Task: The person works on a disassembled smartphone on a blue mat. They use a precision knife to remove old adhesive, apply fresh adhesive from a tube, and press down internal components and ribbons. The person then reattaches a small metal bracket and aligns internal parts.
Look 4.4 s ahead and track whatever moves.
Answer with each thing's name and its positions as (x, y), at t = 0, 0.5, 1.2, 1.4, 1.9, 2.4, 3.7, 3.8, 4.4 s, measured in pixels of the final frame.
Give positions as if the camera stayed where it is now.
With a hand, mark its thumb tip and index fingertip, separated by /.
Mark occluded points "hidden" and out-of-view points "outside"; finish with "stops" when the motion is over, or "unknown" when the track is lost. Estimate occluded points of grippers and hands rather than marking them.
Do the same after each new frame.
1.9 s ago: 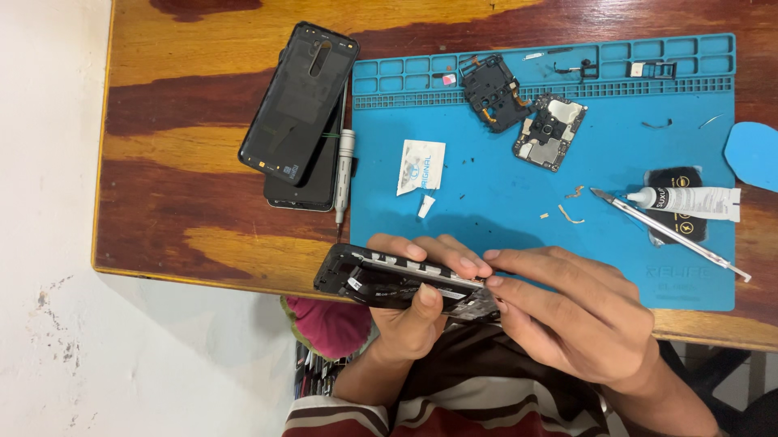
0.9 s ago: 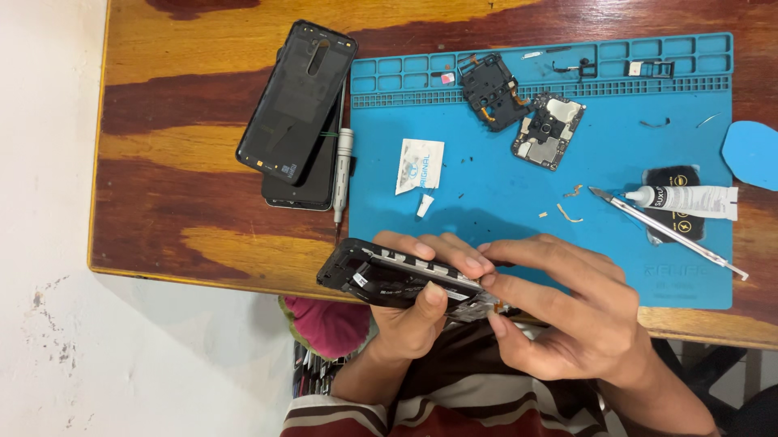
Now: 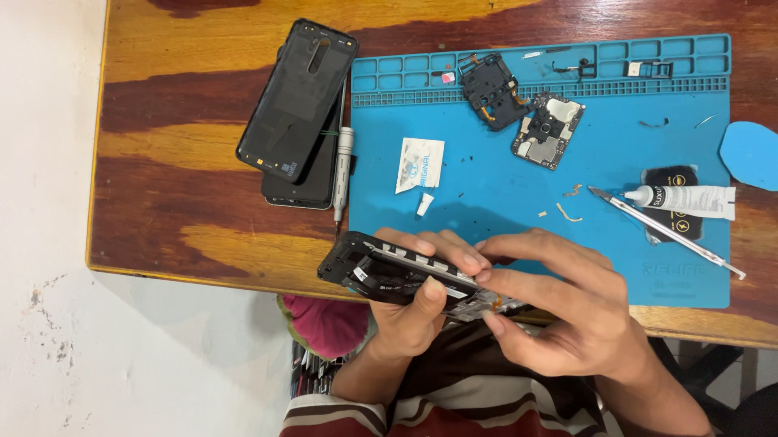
disassembled black smartphone: (413, 282) (411, 283) (411, 294) (411, 285) (409, 285) (408, 292) (418, 271) (418, 272) (399, 294)
left hand: (440, 284)/(427, 248) (434, 287)/(419, 254) (422, 305)/(408, 271) (423, 287)/(403, 256) (414, 294)/(397, 263) (412, 299)/(398, 267) (436, 312)/(409, 217) (435, 312)/(408, 218) (420, 327)/(396, 256)
right hand: (489, 308)/(488, 271) (493, 315)/(495, 277) (477, 321)/(490, 278) (475, 308)/(491, 264) (485, 301)/(496, 273) (486, 300)/(496, 284) (501, 273)/(501, 246) (501, 272)/(500, 248) (486, 295)/(484, 278)

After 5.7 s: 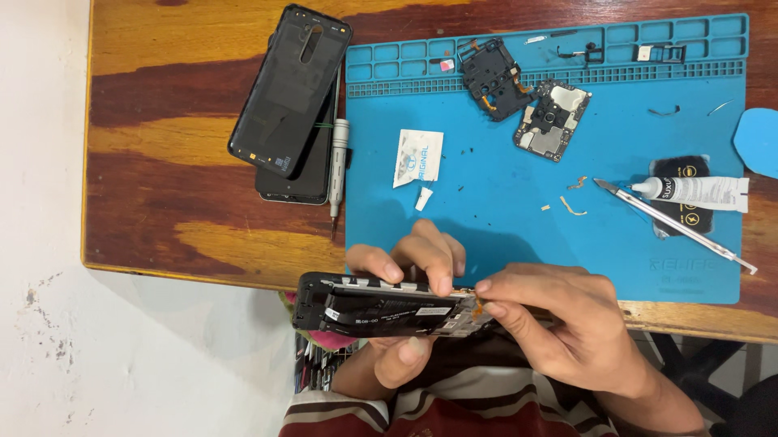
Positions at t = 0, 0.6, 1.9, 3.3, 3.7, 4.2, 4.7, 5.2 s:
disassembled black smartphone: (399, 308) (398, 316) (428, 324) (431, 365) (428, 369) (422, 372) (428, 368) (423, 365)
left hand: (418, 349)/(393, 273) (419, 327)/(405, 286) (508, 389)/(446, 266) (465, 375)/(442, 369) (485, 374)/(448, 380) (480, 375)/(452, 380) (498, 358)/(462, 371) (496, 349)/(458, 363)
right hand: (488, 304)/(486, 283) (497, 308)/(474, 290) (531, 290)/(537, 258) (522, 333)/(531, 327) (510, 342)/(516, 336) (520, 329)/(516, 332) (536, 326)/(529, 332) (534, 326)/(522, 327)

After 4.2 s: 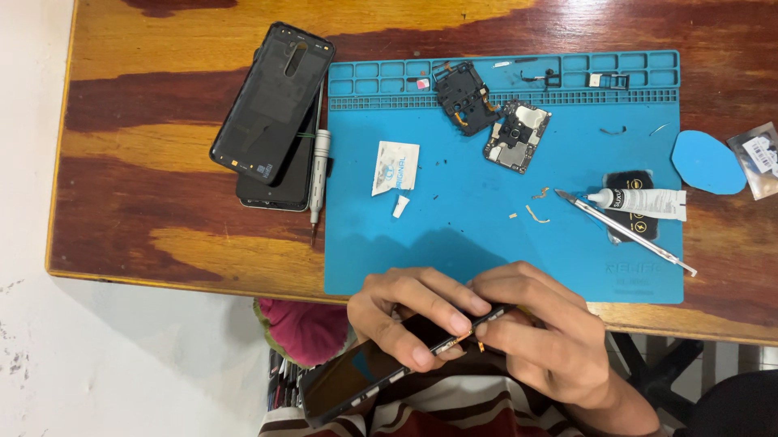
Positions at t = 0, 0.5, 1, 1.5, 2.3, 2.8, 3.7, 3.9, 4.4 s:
disassembled black smartphone: (397, 358) (403, 355) (399, 351) (405, 350) (388, 322) (370, 313) (358, 299) (351, 293) (354, 302)
white adhesive tube: (639, 202) (639, 202) (639, 202) (639, 202) (639, 202) (639, 202) (639, 202) (639, 202) (656, 207)
left hand: (451, 361)/(425, 363) (468, 345)/(434, 354) (466, 337)/(431, 346) (466, 339)/(436, 346) (432, 359)/(413, 288) (411, 334)/(379, 273) (389, 291)/(365, 256) (371, 294)/(355, 251) (388, 291)/(364, 253)
right hand: (487, 317)/(482, 316) (502, 316)/(494, 317) (499, 315)/(487, 311) (476, 331)/(475, 321) (483, 302)/(490, 289) (456, 300)/(444, 286) (464, 295)/(471, 268) (584, 238)/(599, 221) (644, 227)/(679, 200)

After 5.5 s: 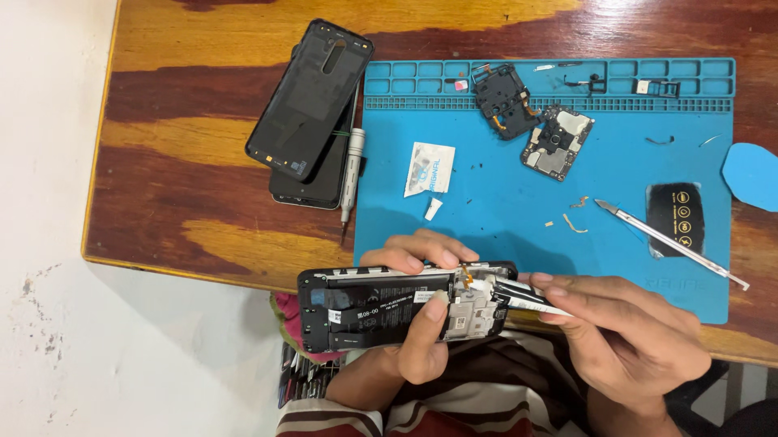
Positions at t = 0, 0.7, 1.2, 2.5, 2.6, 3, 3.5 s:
white adhesive tube: (525, 296) (525, 297) (528, 297) (665, 256) (686, 250) (668, 246) (678, 235)
right hand: (547, 290)/(555, 280) (547, 286)/(555, 279) (551, 285)/(557, 279) (677, 266)/(695, 251) (690, 257)/(709, 249) (674, 256)/(697, 236) (581, 305)/(600, 280)

